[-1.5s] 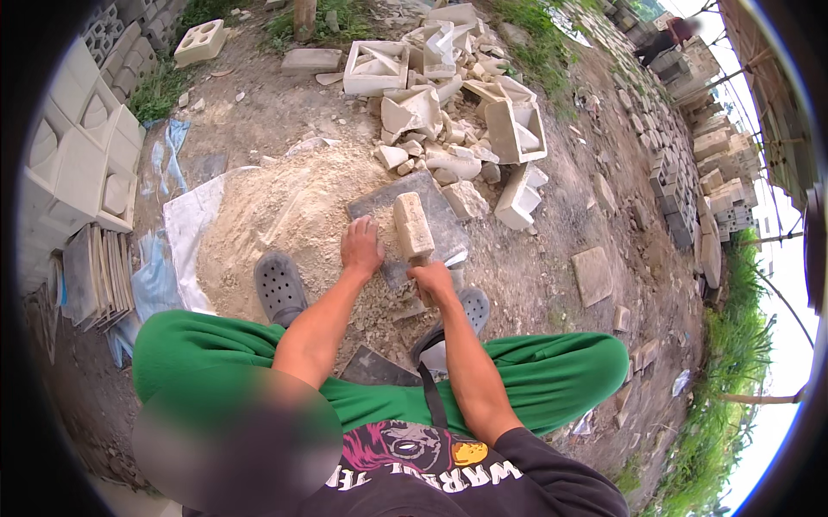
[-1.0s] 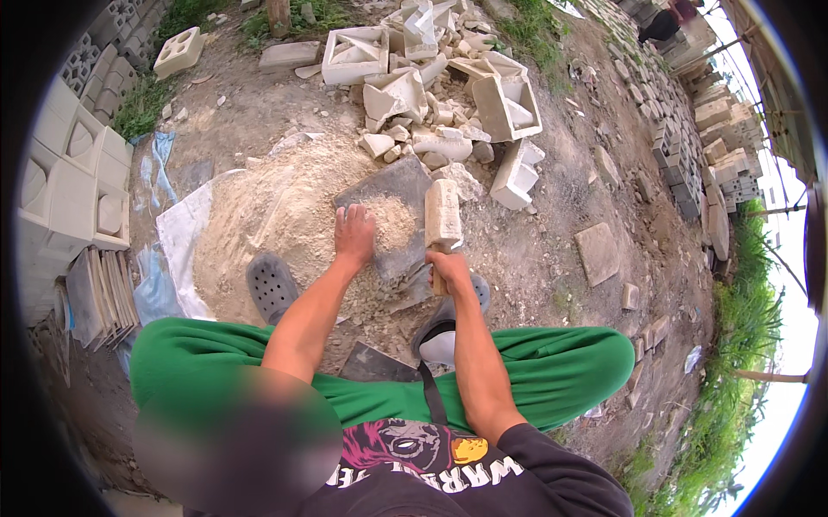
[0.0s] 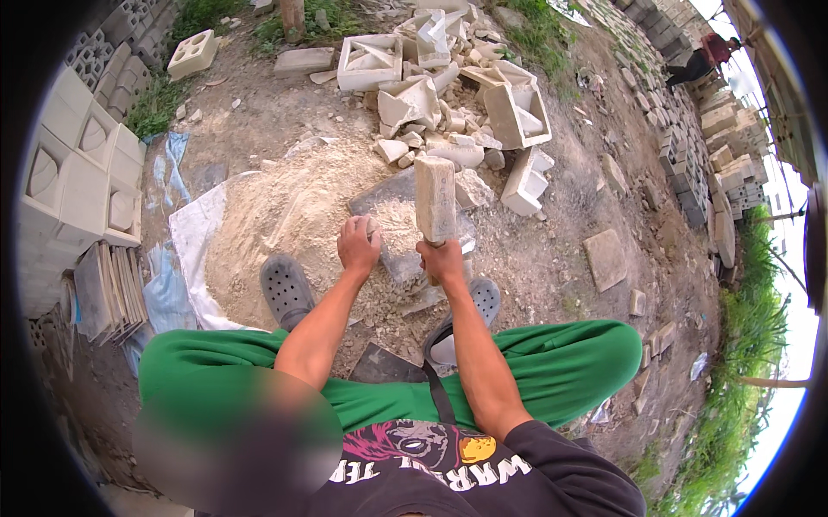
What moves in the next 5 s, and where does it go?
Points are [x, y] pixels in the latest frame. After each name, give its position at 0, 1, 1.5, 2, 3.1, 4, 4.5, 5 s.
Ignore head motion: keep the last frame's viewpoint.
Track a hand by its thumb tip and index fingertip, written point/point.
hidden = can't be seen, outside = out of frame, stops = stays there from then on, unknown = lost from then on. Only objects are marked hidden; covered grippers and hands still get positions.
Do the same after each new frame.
wooden block mallet: [435, 203] [441, 215] [437, 209] [429, 203] [427, 208] [431, 206] [455, 178] [450, 167]
left hand: [375, 232]/[369, 217] [391, 228]/[388, 216] [399, 225]/[396, 215] [398, 222]/[392, 212] [397, 223]/[393, 221] stops
right hand: [418, 246]/[421, 253] [432, 256]/[437, 267] [427, 255]/[431, 265] [421, 252]/[427, 259] [417, 252]/[424, 257] [410, 245]/[416, 252] [420, 219]/[430, 217] [422, 218]/[431, 218]

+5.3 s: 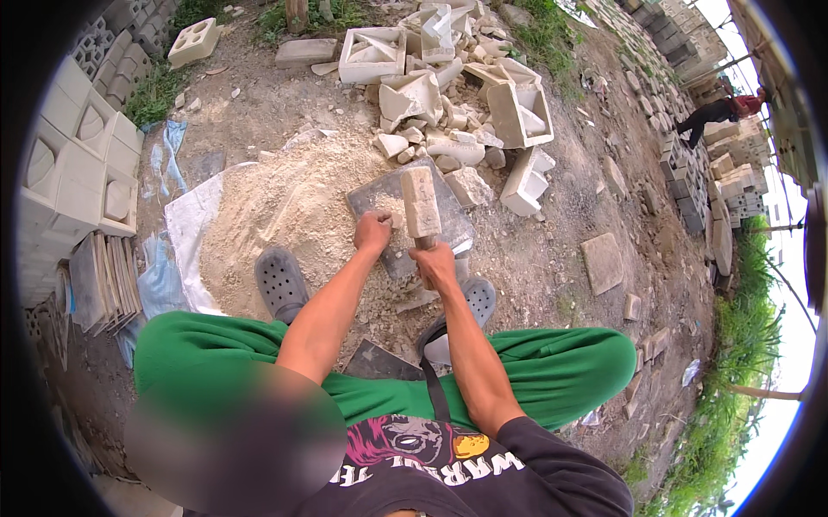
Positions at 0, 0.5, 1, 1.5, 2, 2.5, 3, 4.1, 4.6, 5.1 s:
wooden block mallet: [419, 206] [416, 214] [435, 190] [448, 163] [446, 166] [417, 194] [422, 210] [416, 210] [415, 217] [425, 212]
left hand: [391, 218]/[389, 214] [390, 218]/[386, 215] [384, 223]/[378, 223] [379, 223]/[373, 222] [384, 224]/[376, 222] [387, 222]/[382, 220] [391, 220]/[385, 219] [394, 220]/[391, 218] [393, 221]/[388, 221] [397, 219]/[385, 212]
right hand: [412, 249]/[418, 256] [411, 257]/[418, 261] [409, 231]/[417, 231] [415, 211]/[420, 219] [423, 218]/[428, 222] [408, 240]/[415, 246] [409, 252]/[416, 258] stops

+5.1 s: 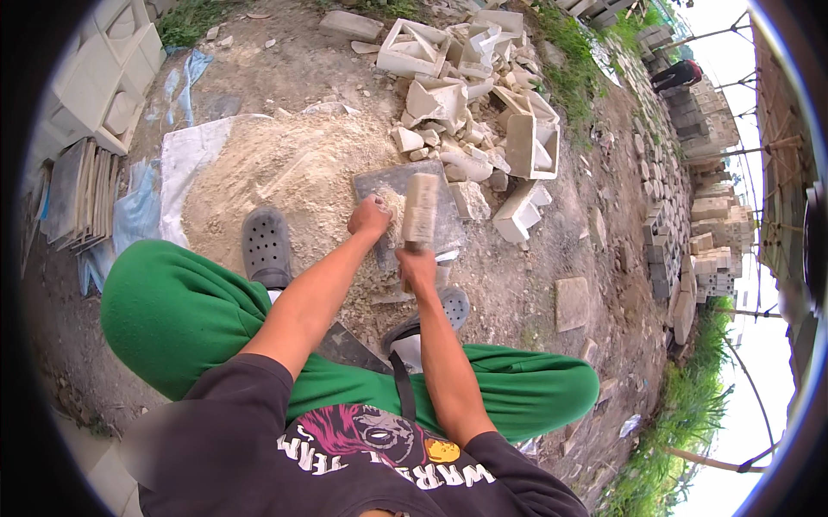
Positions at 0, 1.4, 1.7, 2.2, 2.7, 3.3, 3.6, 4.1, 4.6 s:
wooden block mallet: [420, 212] [425, 208] [417, 211] [430, 206] [429, 218] [427, 217] [421, 211] [425, 197] [455, 177]
left hand: [391, 212]/[380, 203] [385, 213]/[377, 200] [388, 211]/[380, 198] [394, 215]/[383, 205] [379, 212]/[386, 200] [376, 213]/[367, 203] [375, 206]/[367, 202] [382, 211]/[377, 211] [385, 213]/[380, 211]
right hand: [399, 250]/[403, 258] [410, 251]/[413, 259] [401, 249]/[403, 257] [408, 243]/[412, 251] [405, 252]/[407, 260] [400, 252]/[398, 261] [398, 249]/[401, 255] [397, 233]/[400, 238] [413, 210]/[416, 215]

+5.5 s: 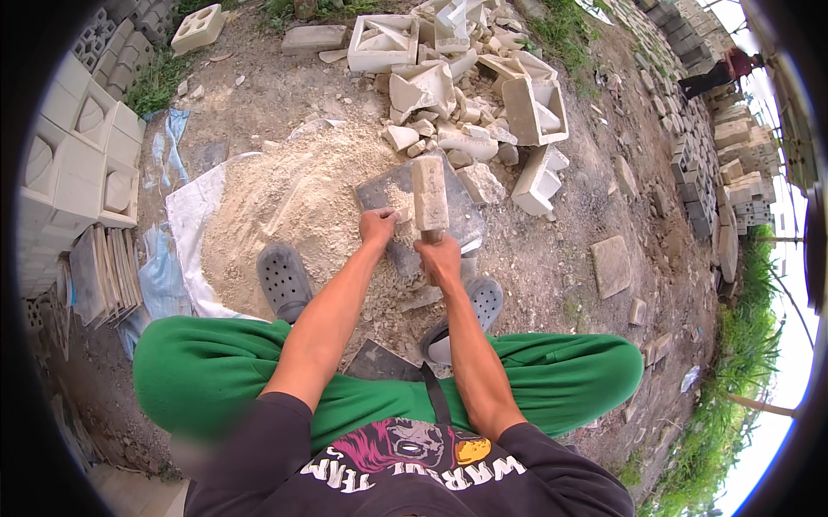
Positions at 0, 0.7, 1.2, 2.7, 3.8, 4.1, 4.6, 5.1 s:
wooden block mallet: [430, 198] [444, 166] [435, 196] [457, 159] [468, 149] [418, 202] [423, 205] [445, 190]
right hand: [418, 243]/[423, 250] [427, 220]/[433, 223] [422, 243]/[426, 248] [434, 213]/[438, 220] [439, 203]/[446, 207] [411, 249]/[418, 253] [416, 246]/[421, 252] [423, 232]/[430, 231]

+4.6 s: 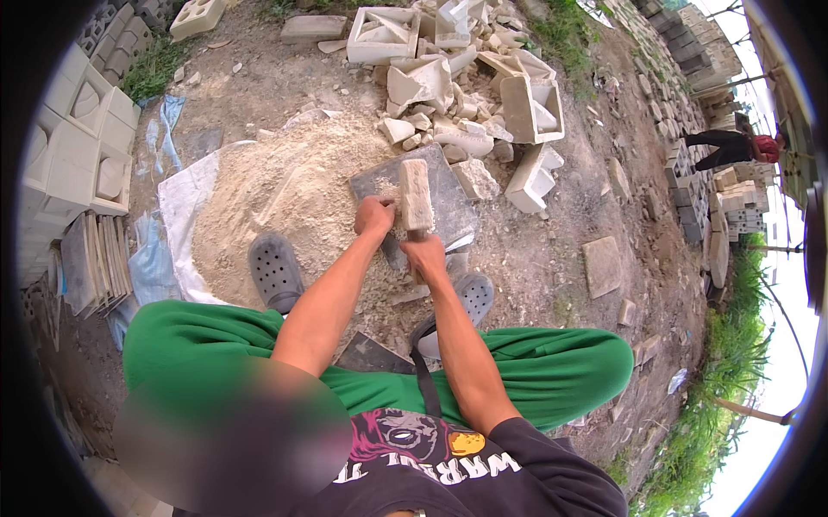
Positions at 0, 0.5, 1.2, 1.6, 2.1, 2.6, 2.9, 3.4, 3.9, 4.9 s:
wooden block mallet: [415, 199] [437, 185] [418, 205] [432, 195] [446, 201] [448, 167] [420, 210] [434, 191] [427, 187] [425, 181]
left hand: [394, 206]/[391, 202] [398, 206]/[398, 202] [394, 205]/[391, 202] [397, 206]/[394, 203] [398, 196]/[392, 198] [389, 194]/[385, 192] [392, 208]/[389, 203] [398, 207]/[396, 201] [395, 209]/[393, 203] [378, 212]/[374, 207]
right hand: [407, 240]/[412, 246] [414, 226]/[422, 225] [411, 249]/[417, 255] [414, 241]/[419, 247] [427, 244]/[429, 252] [429, 223]/[435, 230] [406, 252]/[411, 258] [418, 238]/[425, 243] [408, 234]/[417, 235] [412, 229]/[418, 235]

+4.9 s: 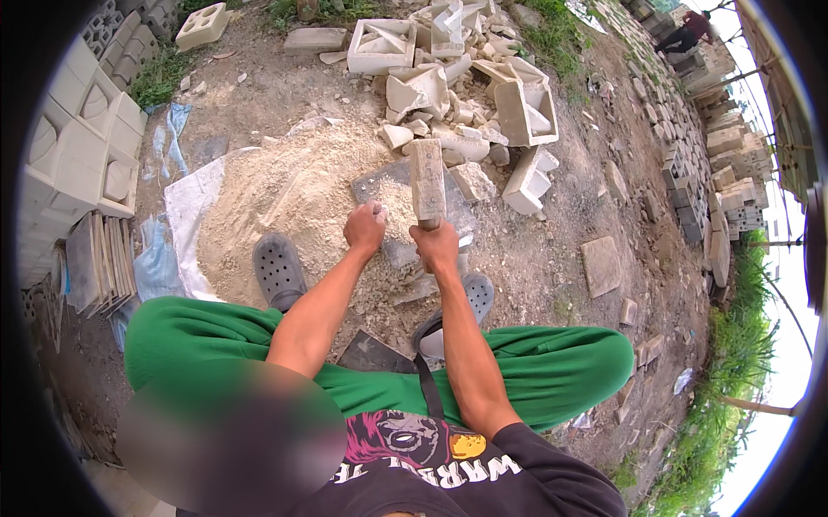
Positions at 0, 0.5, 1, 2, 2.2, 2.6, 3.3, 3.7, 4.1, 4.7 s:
wooden block mallet: [427, 182] [418, 205] [417, 205] [449, 173] [421, 205] [435, 188] [449, 167] [424, 198] [455, 170] [445, 211]
left hand: [381, 214]/[378, 209] [383, 211]/[380, 205] [362, 206]/[359, 199] [385, 207]/[383, 198] [388, 220]/[385, 210] [391, 221]/[394, 218] [387, 204]/[387, 196] [395, 219]/[395, 214] [399, 203]/[400, 198] [376, 178]/[381, 171]
right hand: [414, 229]/[420, 236] [414, 251]/[419, 256] [407, 252]/[412, 258] [427, 219]/[432, 226] [416, 247]/[422, 252] [416, 235]/[420, 241] [426, 221]/[432, 223] [415, 249]/[421, 253] [428, 221]/[433, 228] [430, 253]/[433, 261]

